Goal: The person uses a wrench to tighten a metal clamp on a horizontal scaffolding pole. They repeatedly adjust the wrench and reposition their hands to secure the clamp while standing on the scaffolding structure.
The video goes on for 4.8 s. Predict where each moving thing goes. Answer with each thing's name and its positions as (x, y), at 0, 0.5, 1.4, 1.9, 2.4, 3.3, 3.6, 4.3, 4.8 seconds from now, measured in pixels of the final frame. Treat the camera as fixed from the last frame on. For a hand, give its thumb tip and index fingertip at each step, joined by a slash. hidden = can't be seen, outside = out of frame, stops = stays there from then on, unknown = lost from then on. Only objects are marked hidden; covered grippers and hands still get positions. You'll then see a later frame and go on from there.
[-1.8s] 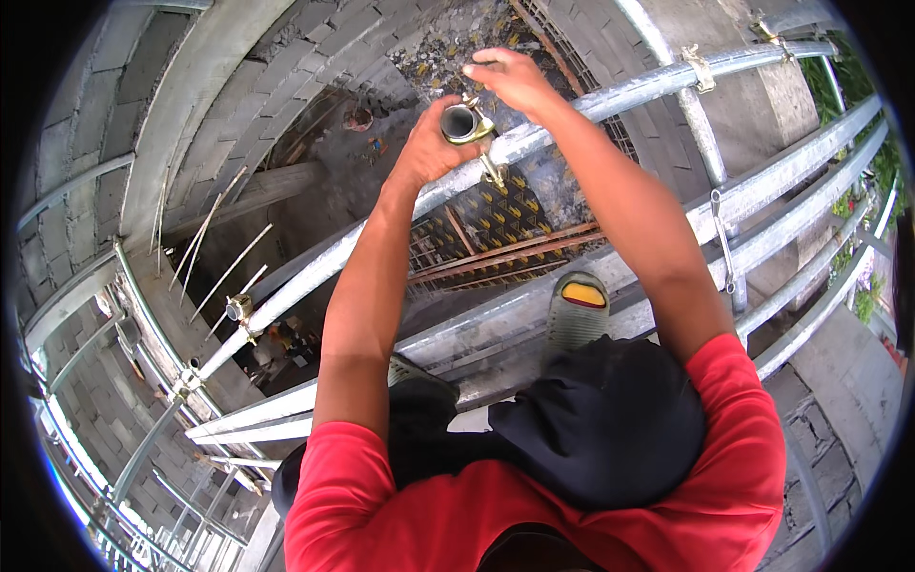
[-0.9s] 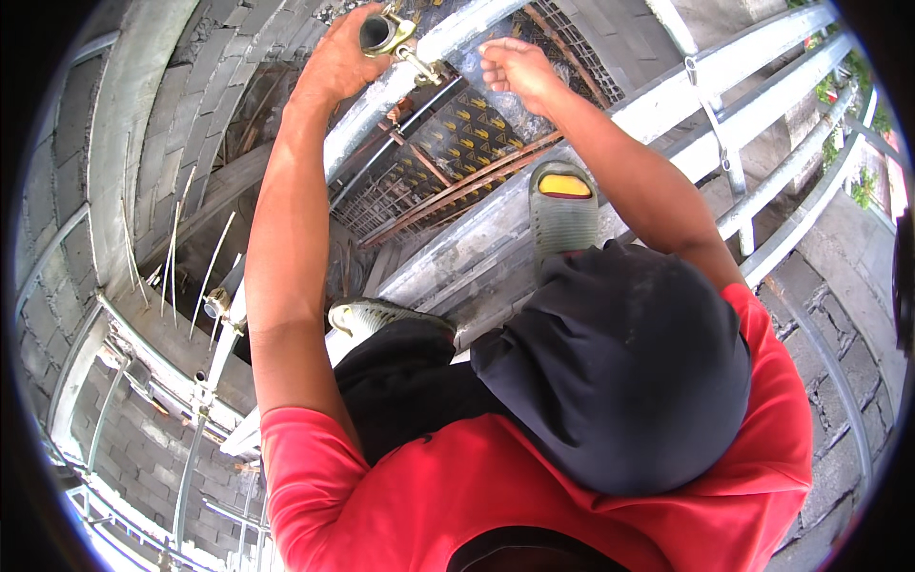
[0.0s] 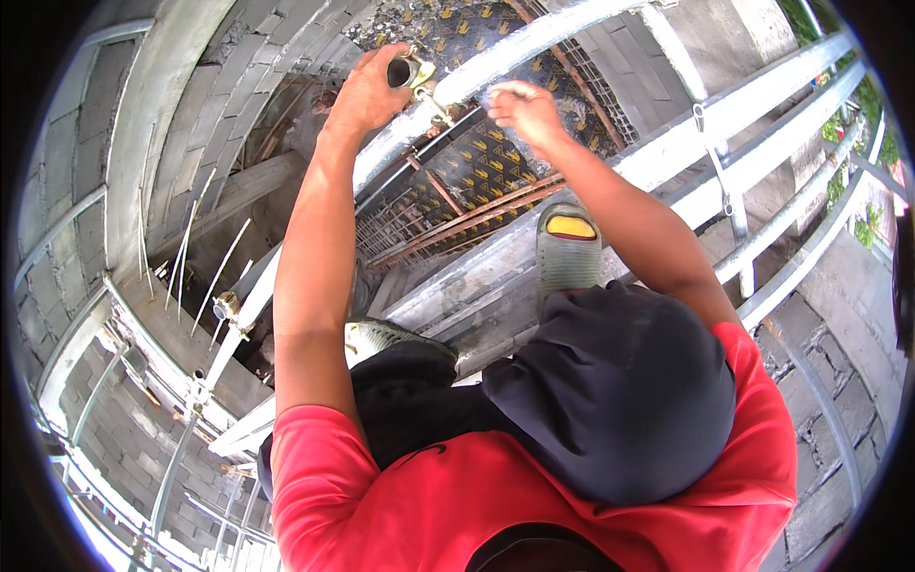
silver double-ended ring wrench: (713, 160) (713, 160) (713, 160) (708, 142) (502, 135) (485, 117) (519, 90) (468, 112) (518, 82)
left hand: (406, 89)/(407, 46) (428, 79)/(394, 57) (422, 73)/(391, 56) (419, 69)/(396, 59) (424, 68)/(402, 56) (404, 96)/(399, 59) (408, 95)/(397, 62) (400, 101)/(387, 68) (394, 108)/(381, 72)
right hand: (490, 98)/(484, 94) (495, 103)/(487, 98) (660, 109)/(676, 92) (695, 149)/(695, 142) (518, 150)/(513, 135) (507, 126)/(495, 107) (507, 111)/(504, 113) (481, 126)/(475, 128) (499, 107)/(487, 115)

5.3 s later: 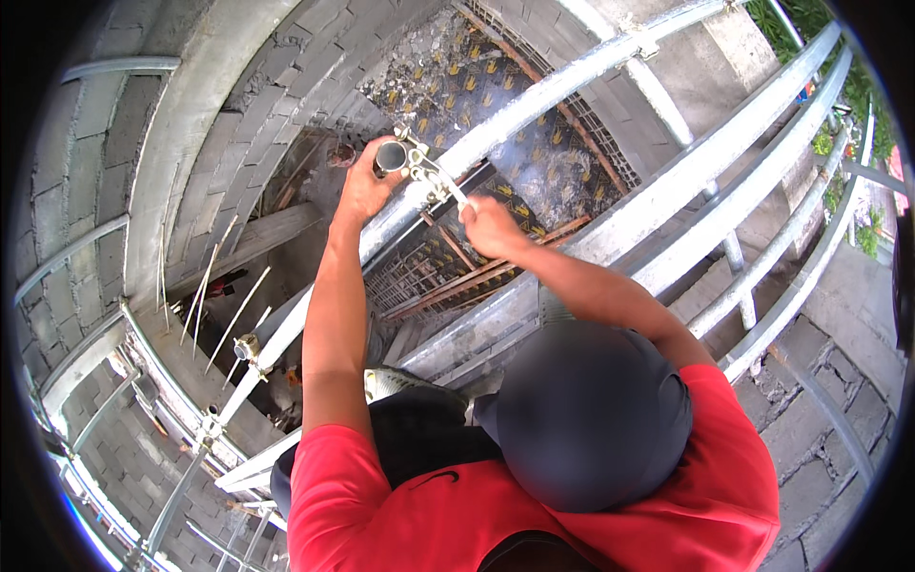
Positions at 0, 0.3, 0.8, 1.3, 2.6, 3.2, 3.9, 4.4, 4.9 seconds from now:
silver double-ended ring wrench: (457, 196) (475, 182) (473, 183) (447, 209) (514, 157) (508, 165) (516, 157) (553, 159) (547, 160)
left hand: (405, 172)/(393, 140) (405, 170)/(392, 139) (405, 169)/(391, 140) (397, 180)/(389, 148) (381, 192)/(372, 162) (382, 191)/(373, 159) (384, 190)/(365, 158) (414, 162)/(400, 138) (415, 161)/(395, 139)
right hand: (479, 195)/(475, 204) (480, 184)/(479, 195) (466, 190)/(464, 202) (453, 196)/(458, 206) (502, 173)/(492, 165) (513, 184)/(503, 184) (528, 177)/(516, 172) (570, 180)/(561, 177) (562, 181)/(555, 177)

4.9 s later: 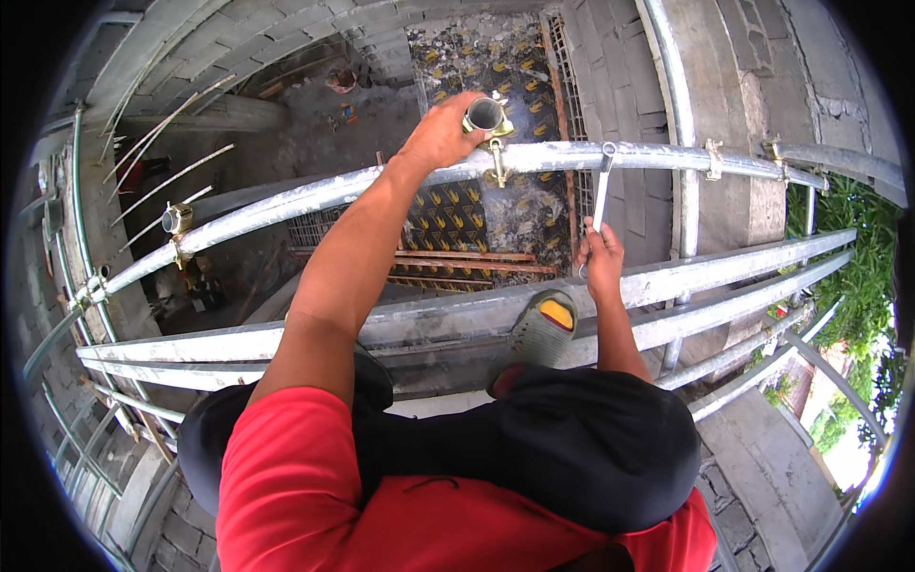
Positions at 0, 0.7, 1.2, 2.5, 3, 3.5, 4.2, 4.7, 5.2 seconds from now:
silver double-ended ring wrench: (599, 207) (593, 205) (588, 201) (550, 174) (493, 179) (482, 186) (467, 184) (467, 189) (498, 199)
left hand: (488, 132)/(482, 100) (481, 135)/(476, 100) (481, 133)/(475, 95) (481, 130)/(472, 93) (477, 132)/(467, 98) (466, 132)/(456, 99) (439, 130)/(434, 99) stops
right hand: (589, 228)/(583, 221) (587, 232)/(579, 216) (578, 226)/(572, 212) (548, 202)/(537, 196) (491, 198)/(480, 195) (483, 202)/(470, 209) (464, 203)/(453, 222) (467, 206)/(455, 222) (488, 219)/(480, 236)

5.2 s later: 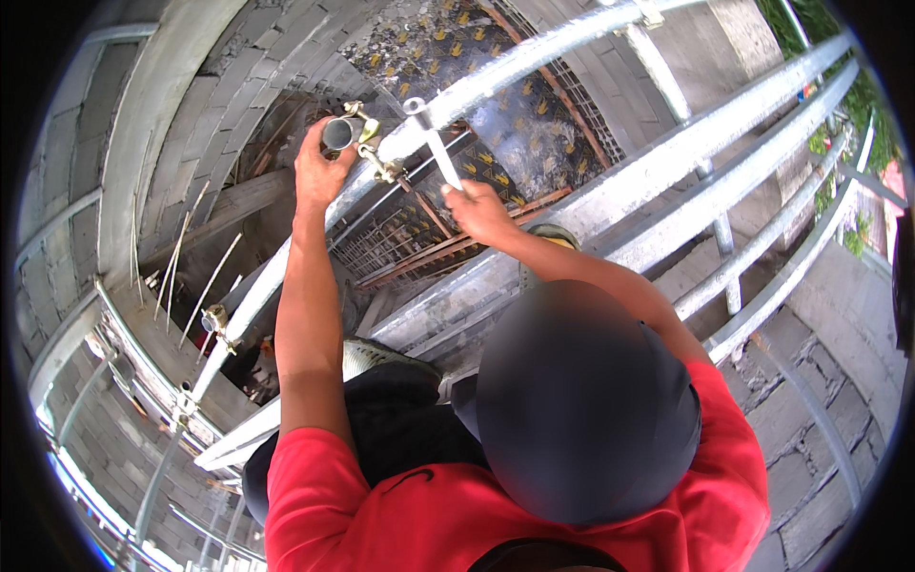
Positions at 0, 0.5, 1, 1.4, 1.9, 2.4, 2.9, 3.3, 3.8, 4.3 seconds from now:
silver double-ended ring wrench: (445, 164) (504, 136) (523, 142) (526, 134) (490, 134) (416, 158) (400, 161) (406, 166) (411, 167) (414, 166)
left hand: (353, 144)/(334, 119) (370, 130)/(350, 108) (377, 127)/(352, 108) (377, 126)/(350, 108) (374, 124)/(351, 110) (376, 130)/(343, 112) stops
right hand: (443, 189)/(448, 207) (493, 165)/(496, 183) (512, 167)/(512, 183) (515, 162)/(515, 175) (483, 152)/(475, 164) (412, 175)/(416, 198) (395, 172)/(408, 198) (409, 190)/(408, 200) (416, 198)/(410, 199) (421, 195)/(416, 202)

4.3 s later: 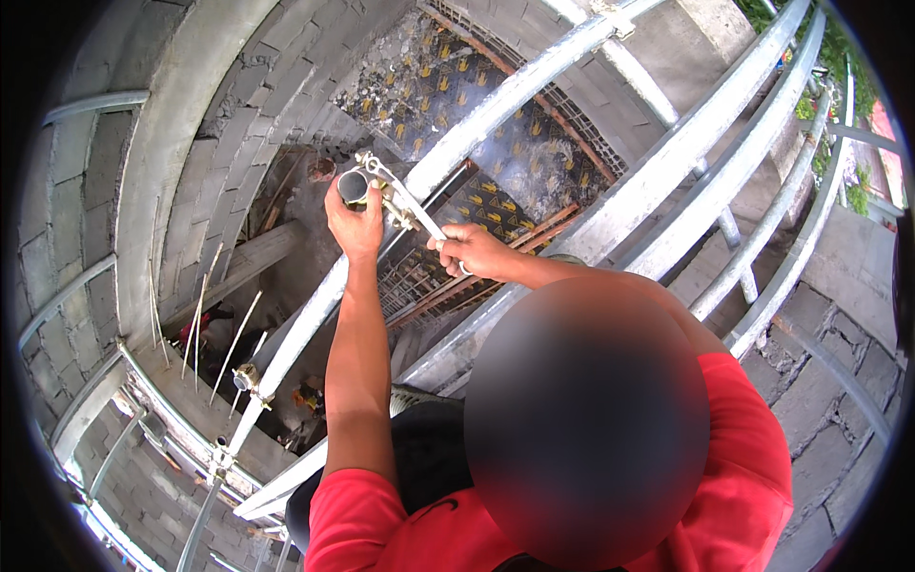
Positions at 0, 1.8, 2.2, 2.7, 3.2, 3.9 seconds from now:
silver double-ended ring wrench: (422, 216) (425, 209) (427, 212) (432, 213) (444, 200) (502, 205)
left hand: (374, 184)/(344, 177) (378, 183)/(350, 174) (378, 182)/(349, 173) (376, 185)/(347, 174) (378, 186)/(348, 173) (402, 216)/(338, 165)
right hand: (433, 244)/(429, 250) (440, 242)/(442, 246) (441, 244)/(442, 249) (448, 245)/(448, 248) (454, 216)/(453, 206) (523, 207)/(509, 200)

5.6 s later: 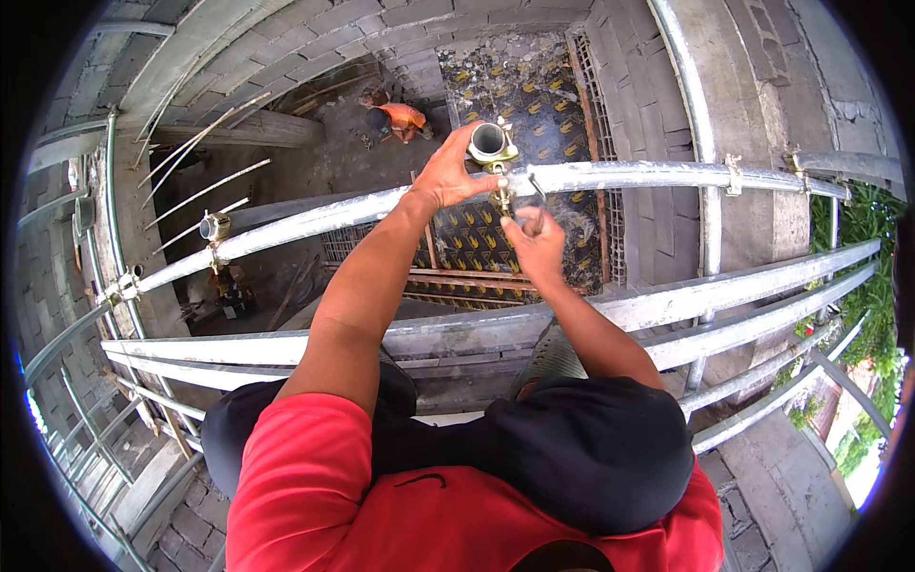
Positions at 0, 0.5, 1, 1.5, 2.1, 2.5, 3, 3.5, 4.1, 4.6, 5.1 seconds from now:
silver double-ended ring wrench: (539, 212) (525, 204) (524, 208) (521, 220) (532, 216) (526, 218) (533, 206) (524, 214) (518, 204) stops
left hand: (503, 189)/(482, 124) (488, 203)/(481, 124) (486, 205)/(483, 123) (492, 203)/(485, 124) (498, 203)/(491, 126) (498, 204)/(491, 126) (498, 205)/(488, 125) (495, 206)/(486, 127) (497, 206)/(490, 128) (497, 208)/(493, 127) (488, 200)/(492, 126)
right hand: (506, 223)/(516, 224) (499, 204)/(505, 205) (504, 209)/(498, 219) (512, 204)/(501, 211) (525, 199)/(518, 206) (523, 197)/(511, 203) (512, 207)/(509, 210) (504, 211)/(509, 215) (507, 207)/(517, 209) stops

